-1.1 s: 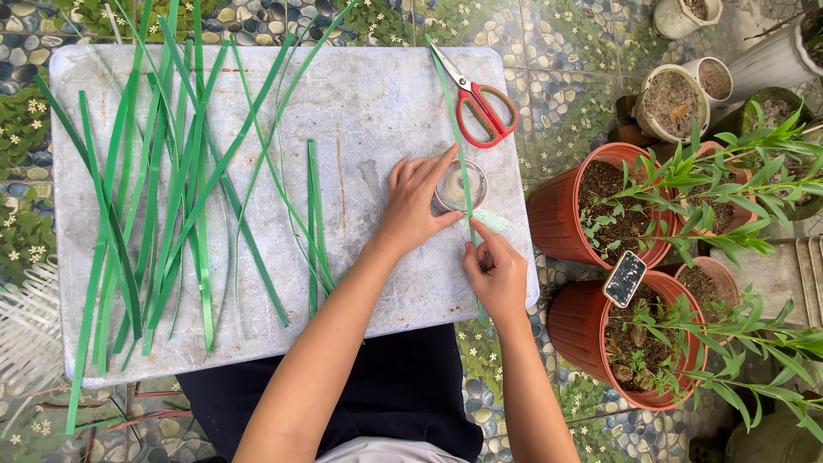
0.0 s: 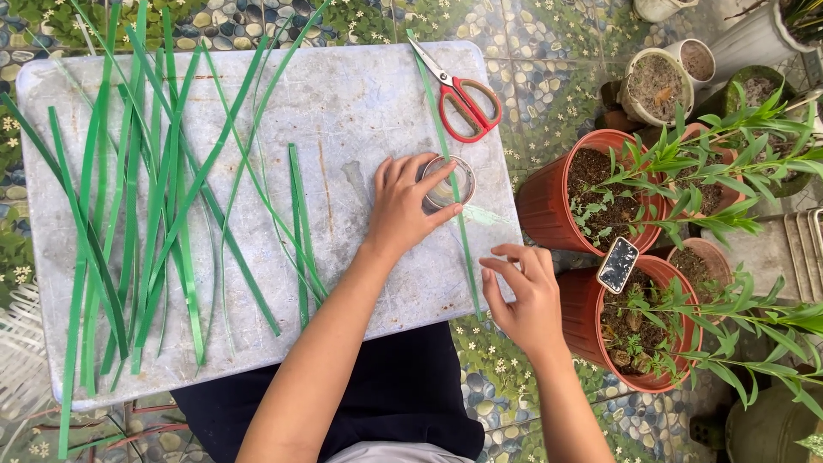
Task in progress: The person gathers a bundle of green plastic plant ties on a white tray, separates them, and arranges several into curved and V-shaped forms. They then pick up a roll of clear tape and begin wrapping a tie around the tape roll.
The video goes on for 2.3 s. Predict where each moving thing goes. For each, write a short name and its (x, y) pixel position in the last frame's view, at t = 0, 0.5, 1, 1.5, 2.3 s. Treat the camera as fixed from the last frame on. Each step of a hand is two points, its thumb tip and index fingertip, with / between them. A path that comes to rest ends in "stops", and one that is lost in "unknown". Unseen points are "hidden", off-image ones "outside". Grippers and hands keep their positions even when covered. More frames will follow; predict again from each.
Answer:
right hand: (487, 269)/(480, 263) (479, 317)/(479, 304) (454, 299)/(459, 273) (444, 274)/(455, 237) (436, 265)/(455, 215)

